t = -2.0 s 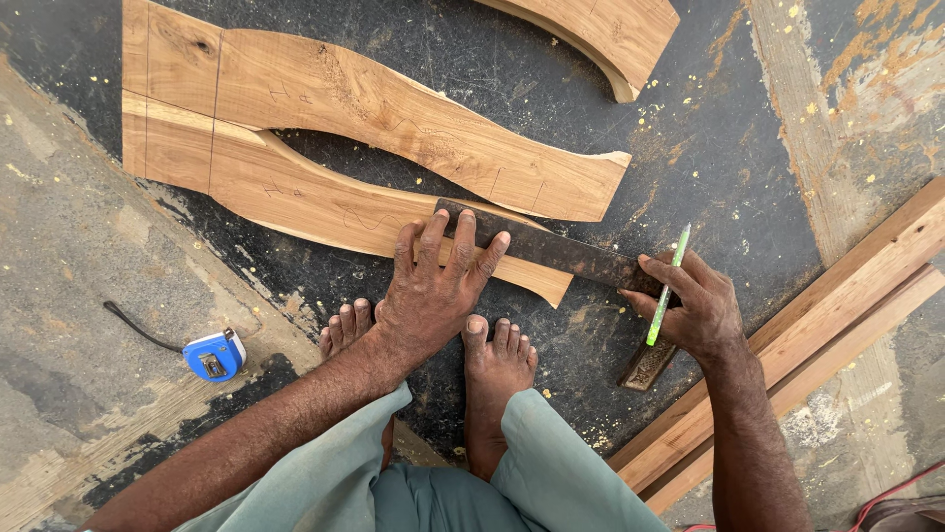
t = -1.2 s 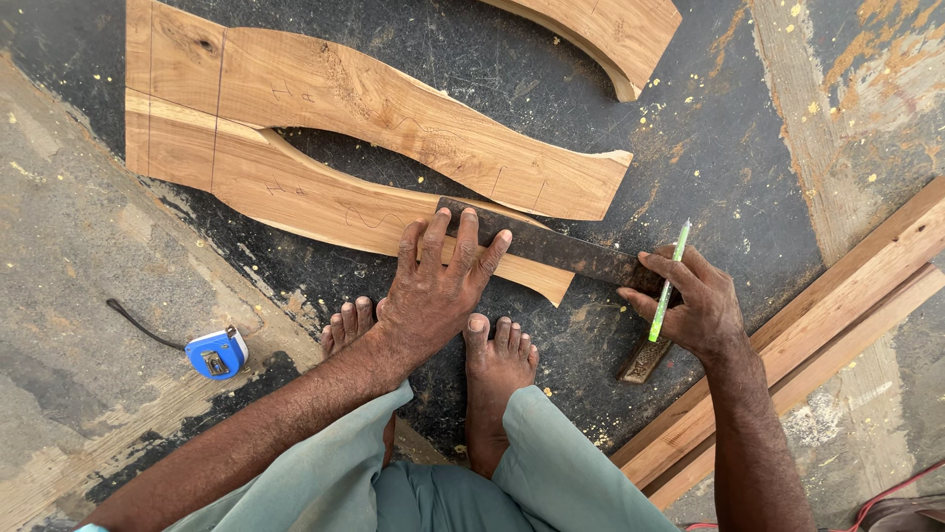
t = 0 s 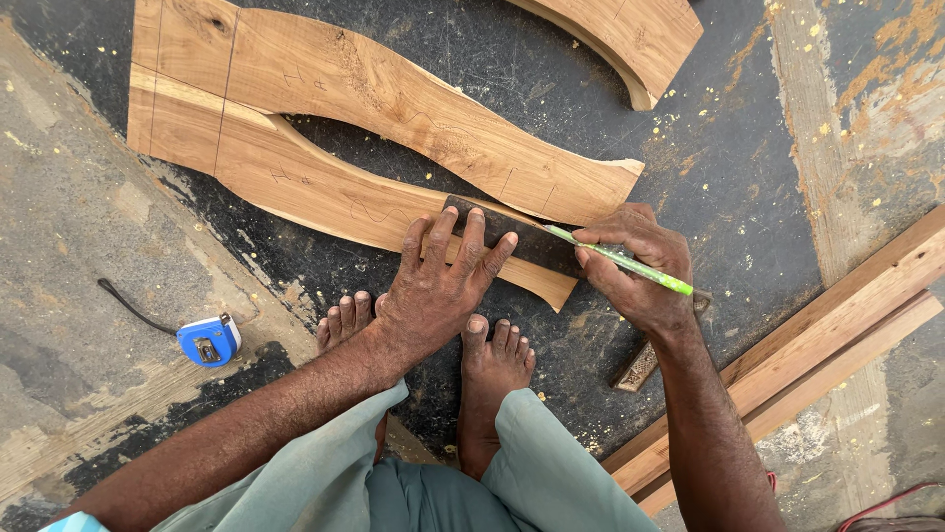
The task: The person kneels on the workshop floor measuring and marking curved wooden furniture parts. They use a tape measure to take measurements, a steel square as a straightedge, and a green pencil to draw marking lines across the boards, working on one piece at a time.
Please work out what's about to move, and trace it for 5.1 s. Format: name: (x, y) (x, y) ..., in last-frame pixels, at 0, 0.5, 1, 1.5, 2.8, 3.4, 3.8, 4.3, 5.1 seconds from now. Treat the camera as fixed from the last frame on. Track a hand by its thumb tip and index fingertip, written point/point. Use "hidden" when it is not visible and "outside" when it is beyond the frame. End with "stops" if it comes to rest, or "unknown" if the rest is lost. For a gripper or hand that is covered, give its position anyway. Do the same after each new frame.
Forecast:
steel try square: (563, 254) (559, 251) (559, 253) (555, 251) (539, 250) (549, 251) (555, 256) (531, 250) (576, 273)
green pencil: (620, 260) (617, 252) (611, 254) (602, 251) (583, 238) (602, 239) (607, 249) (572, 238) (635, 292)
right hand: (581, 253)/(580, 237) (576, 245)/(578, 231) (573, 250)/(576, 236) (564, 250)/(563, 233) (542, 241)/(540, 222) (556, 245)/(556, 227) (567, 252)/(566, 236) (539, 243)/(537, 226) (608, 311)/(619, 264)

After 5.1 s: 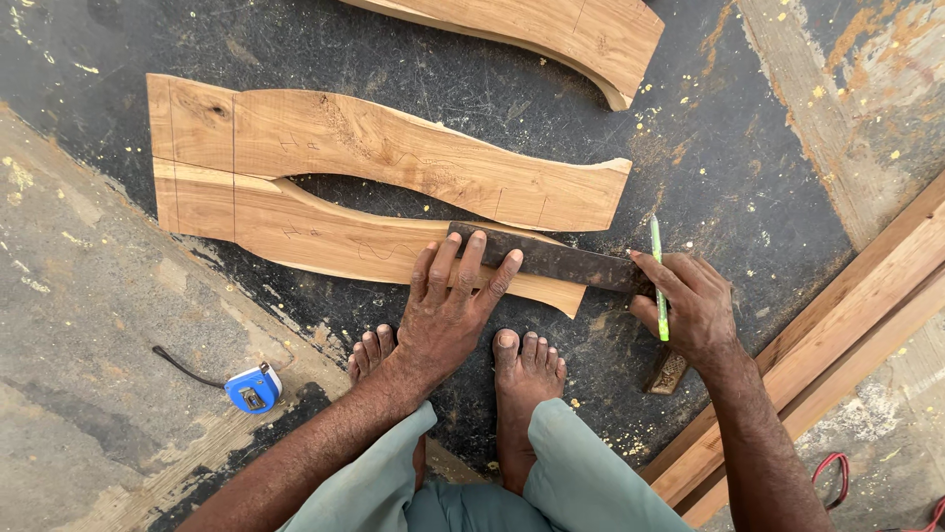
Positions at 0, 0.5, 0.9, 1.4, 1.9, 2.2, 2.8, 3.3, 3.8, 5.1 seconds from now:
steel try square: (594, 269) (600, 265) (604, 269) (606, 263) (604, 262) (604, 263) (604, 264) (604, 266) (589, 259) (548, 256)
green pencil: (659, 278) (665, 277) (664, 278) (667, 270) (667, 268) (667, 272) (667, 271) (667, 273) (660, 237) (573, 228)
left hand: (490, 289)/(515, 257) (494, 290)/(521, 255) (496, 293)/(519, 254) (497, 296)/(519, 254) (495, 294)/(519, 254) (499, 295)/(521, 255) (498, 296)/(521, 255) (497, 297)/(520, 256) (509, 294)/(526, 246) (513, 301)/(526, 247)
right hand: (634, 302)/(637, 253) (638, 303)/(644, 253) (637, 304)/(643, 254) (644, 297)/(646, 248) (644, 295)/(646, 246) (642, 295)/(646, 248) (643, 296)/(645, 248) (642, 295)/(648, 249) (632, 233)/(619, 225) (561, 239)/(546, 225)

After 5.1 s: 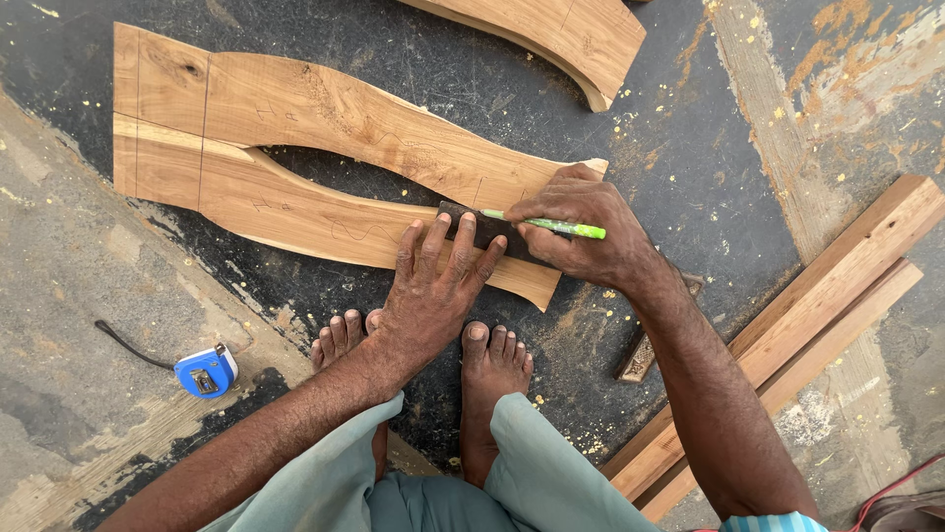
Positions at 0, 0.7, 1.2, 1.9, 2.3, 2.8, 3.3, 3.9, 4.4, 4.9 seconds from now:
steel try square: (520, 244) (528, 248) (573, 264) (717, 229) (721, 240) stops
green pencil: (545, 223) (554, 221) (628, 266) (741, 256) (704, 253) (703, 293) (749, 339) (519, 354) (642, 262) (580, 275)
blue tape measure: (205, 372) (205, 372) (205, 372) (205, 372) (205, 372) (205, 372) (207, 372) (395, 375) (298, 415) (168, 311)
left hand: (482, 295)/(498, 241) (478, 290)/(498, 243) (471, 286)/(496, 247) (142, 194)/(86, 160) (183, 224)/(174, 72) (167, 218)/(236, 84) (229, 372)/(172, 344) (407, 386)/(390, 303) (332, 344)/(336, 346) (169, 258)/(181, 262)
right hand: (533, 233)/(519, 218) (534, 231)/(523, 217) (599, 292)/(620, 244) (708, 247)/(745, 236) (644, 246)/(679, 227) (650, 276)/(678, 261) (733, 323)/(742, 297) (491, 355)/(486, 345) (554, 269)/(560, 248) (524, 271)/(524, 252)

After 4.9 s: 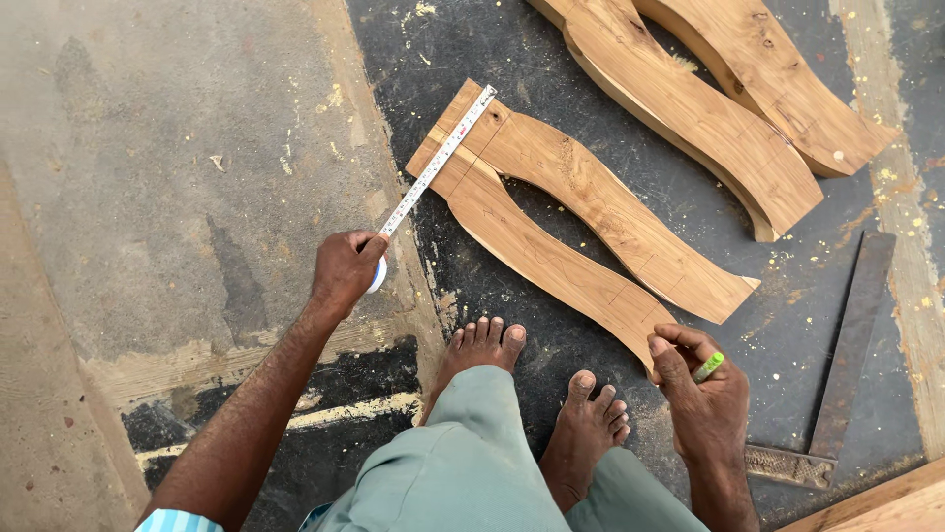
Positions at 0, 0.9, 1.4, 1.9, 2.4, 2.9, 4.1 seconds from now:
green pencil: (706, 368) (718, 365) (766, 416) (749, 421) (752, 423) (749, 423) (678, 387)
blue tape measure: (372, 272) (375, 271) (533, 416) (543, 431) stops
left hand: (384, 239)/(385, 245) (390, 235)/(388, 245) (539, 378)/(527, 379) (549, 396)/(533, 403) stops
right hand: (656, 347)/(658, 334) (669, 344)/(668, 333) (715, 384)/(714, 371) (705, 393)/(703, 379) (709, 395)/(705, 382) (705, 394)/(701, 382) (629, 383)/(686, 355)

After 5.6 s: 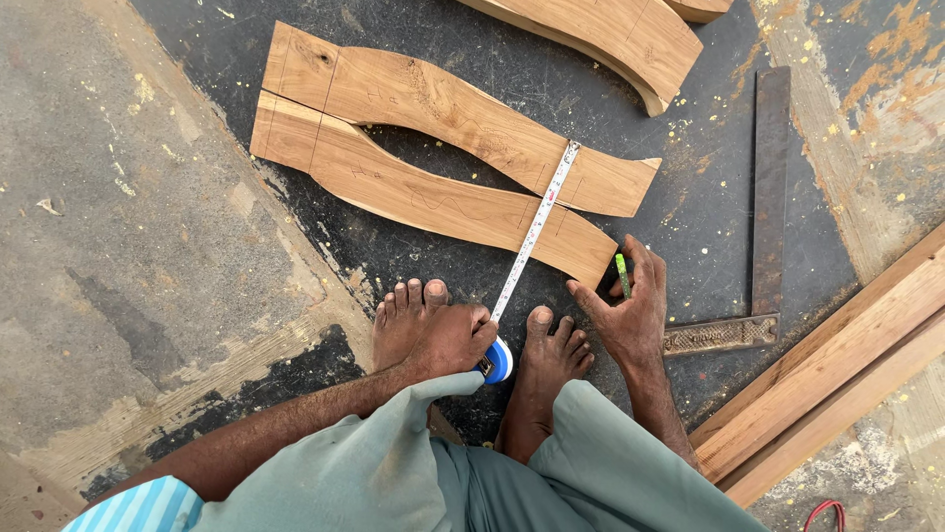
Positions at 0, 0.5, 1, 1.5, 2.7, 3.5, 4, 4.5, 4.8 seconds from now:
green pencil: (623, 275) (615, 269) (618, 267) (617, 266) (615, 272) (598, 314) (602, 299) stops
blue tape measure: (496, 361) (495, 360) (496, 358) (497, 357) (496, 361) (277, 257) (273, 255) (274, 254) (264, 252)
left hand: (495, 325)/(478, 333) (494, 326)/(482, 339) (495, 324)/(484, 336) (478, 317)/(460, 326) (494, 327)/(481, 331) (272, 215)/(280, 230) (268, 213)/(271, 230) (269, 212)/(271, 227) (262, 209)/(262, 226)
right hand: (568, 286)/(630, 239) (565, 289)/(621, 235) (569, 284)/(618, 236) (567, 284)/(617, 238) (563, 285)/(624, 237) (564, 311)/(597, 274) (572, 294)/(600, 262) stops

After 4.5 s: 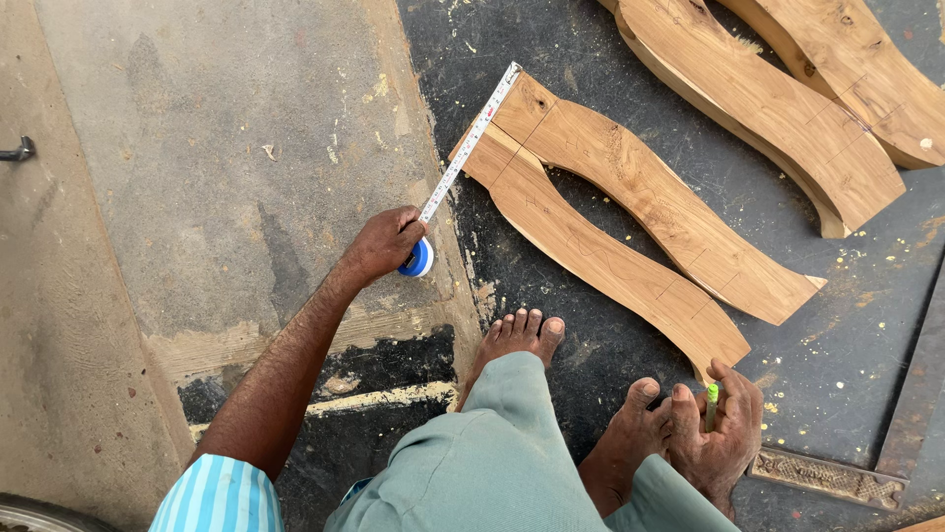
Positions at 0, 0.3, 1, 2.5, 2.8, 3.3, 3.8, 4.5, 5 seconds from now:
green pencil: (712, 402) (711, 402) (710, 397) (768, 423) (770, 422) (769, 420) (807, 366) (763, 210) (765, 213)
blue tape measure: (416, 257) (409, 253) (411, 257) (575, 423) (575, 422) (576, 420) (585, 389) (613, 375) (613, 375)
left hand: (428, 222)/(422, 235) (422, 218)/(415, 231) (425, 221)/(419, 234) (586, 388)/(568, 394) (586, 388)/(565, 396) (587, 386)/(566, 397) (597, 355)/(576, 369) (620, 340)/(602, 356) (619, 340)/(597, 357)
right hand: (682, 387)/(718, 365) (683, 387)/(717, 365) (682, 385)/(714, 361) (746, 400)/(772, 386) (746, 398)/(775, 385) (745, 396)/(772, 384) (779, 341)/(785, 332) (739, 218)/(739, 191) (743, 220)/(743, 195)

